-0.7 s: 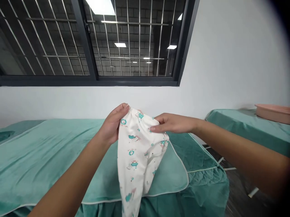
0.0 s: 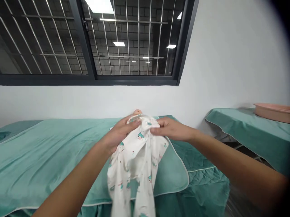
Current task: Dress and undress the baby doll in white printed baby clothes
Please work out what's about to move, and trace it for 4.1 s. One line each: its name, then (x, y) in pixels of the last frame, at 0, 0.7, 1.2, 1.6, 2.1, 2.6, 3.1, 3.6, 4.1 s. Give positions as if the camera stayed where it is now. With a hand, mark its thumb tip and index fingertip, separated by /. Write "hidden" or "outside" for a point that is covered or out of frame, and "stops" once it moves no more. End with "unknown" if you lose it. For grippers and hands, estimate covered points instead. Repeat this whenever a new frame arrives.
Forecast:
white printed baby pants: (137, 160) (145, 159) (141, 151) (144, 146) (147, 151) (145, 162) (145, 157) (144, 151) (142, 138)
left hand: (143, 123)/(142, 123) (148, 139)/(150, 140) (141, 136)/(143, 133) (143, 136)/(144, 132) (148, 141)/(149, 140) (147, 147)/(147, 146) (152, 143)/(152, 145) (148, 137)/(148, 136) (144, 127)/(144, 126)
right hand: (151, 130)/(152, 136) (149, 128)/(145, 131) (143, 141)/(142, 143) (149, 128)/(144, 131) (153, 137)/(152, 136) (150, 148)/(150, 149) (153, 144)/(152, 144) (154, 137)/(153, 137) (151, 129)/(152, 132)

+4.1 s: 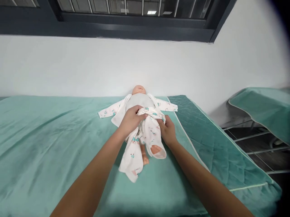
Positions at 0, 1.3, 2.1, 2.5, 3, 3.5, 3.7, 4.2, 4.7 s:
white printed baby pants: (144, 134) (146, 136) (140, 137) (143, 135) (147, 133) (145, 136) (146, 133) (146, 136) (150, 148)
left hand: (148, 116)/(146, 114) (144, 120)/(145, 116) (137, 116)/(137, 116) (138, 116)/(137, 116) (143, 121)/(141, 117) (135, 118)/(136, 114) (139, 119)/(141, 115) (134, 118)/(139, 115) (141, 140)/(145, 135)
right hand: (158, 119)/(159, 122) (158, 111)/(158, 111) (136, 118)/(137, 119) (141, 114)/(140, 113) (143, 112)/(141, 114) (141, 127)/(140, 126) (144, 120)/(142, 115) (139, 122)/(138, 121) (141, 133)/(142, 132)

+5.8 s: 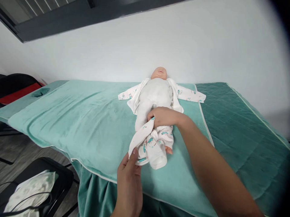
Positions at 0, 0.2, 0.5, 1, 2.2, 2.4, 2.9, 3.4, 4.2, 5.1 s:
white printed baby pants: (152, 143) (147, 143) (147, 139) (146, 130) (148, 120) (148, 121) (148, 118) stops
left hand: (139, 148)/(141, 141) (132, 146)/(136, 146) (132, 139)/(138, 141) (131, 127)/(132, 123) (148, 97)/(149, 99) (146, 106)/(147, 106) (144, 92)/(143, 95) (141, 90)/(141, 91) (139, 92)/(137, 96) (138, 99)/(140, 97)
right hand: (152, 128)/(152, 126) (147, 131)/(153, 126) (146, 128)/(151, 125) (146, 119)/(150, 119) (157, 95)/(158, 97) (155, 96)/(156, 100) (156, 101)/(163, 106) (163, 84)/(166, 92) (159, 88)/(161, 90) (166, 101)/(169, 102)

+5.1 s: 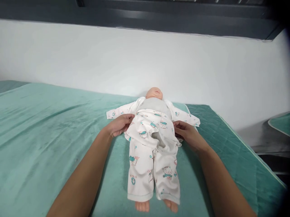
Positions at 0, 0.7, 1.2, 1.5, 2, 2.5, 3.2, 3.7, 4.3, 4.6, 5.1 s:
white printed baby pants: (153, 151) (154, 151) (154, 152) (155, 153) (157, 152) stops
left hand: (137, 124)/(138, 120) (138, 123)/(137, 118) (137, 122)/(136, 120) (144, 121)/(145, 117) (144, 121)/(146, 114) (143, 122)/(145, 113) (142, 125)/(146, 115) (141, 119)/(145, 117) (141, 116)/(141, 116) (139, 112)/(140, 112) (146, 113)/(148, 111)
right hand: (171, 129)/(172, 128) (171, 129)/(175, 130) (171, 125)/(169, 126) (169, 128)/(167, 123) (169, 125)/(167, 120) (170, 125)/(170, 120) (169, 123)/(169, 121) (170, 123)/(170, 121) (172, 124)/(170, 122) (175, 119)/(175, 119) (171, 120)/(171, 117)

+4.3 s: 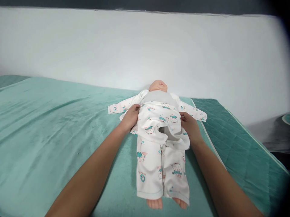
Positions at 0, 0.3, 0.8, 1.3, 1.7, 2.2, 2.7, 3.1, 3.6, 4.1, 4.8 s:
white printed baby pants: (162, 148) (161, 148) (161, 149) (159, 150) (161, 151) (159, 146) (159, 144) (159, 143) (158, 143) (158, 143) (160, 141)
left hand: (143, 110)/(143, 110) (141, 106)/(142, 106) (149, 106)/(151, 105) (154, 104)/(149, 108) (156, 110)/(152, 107) (156, 97)/(152, 99) (155, 95)/(151, 97) (150, 94)/(148, 98) (150, 95)/(148, 98) (150, 95)/(150, 97) (149, 93)/(148, 97)
right hand: (176, 119)/(174, 116) (180, 113)/(180, 113) (176, 113)/(175, 110) (169, 115)/(172, 110) (167, 115)/(170, 110) (165, 104)/(170, 111) (171, 100)/(170, 105) (170, 102)/(170, 103) (170, 102)/(171, 103) (171, 103)/(170, 103) (169, 98)/(170, 100)

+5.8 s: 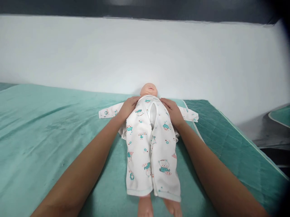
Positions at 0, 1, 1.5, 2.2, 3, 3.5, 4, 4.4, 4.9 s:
left hand: (139, 102)/(146, 99) (131, 114)/(131, 116) (131, 114)/(131, 115) (131, 113)/(130, 119) (137, 114)/(140, 107) (141, 117)/(144, 106) (144, 119)/(146, 108) (144, 120)/(145, 108) (141, 119)/(140, 108)
right hand: (162, 103)/(159, 101) (154, 116)/(157, 120) (154, 118)/(153, 112) (146, 162)/(144, 144) outside (156, 206)/(148, 194) (181, 206)/(173, 188) (178, 199)/(172, 192) outside/(173, 211)

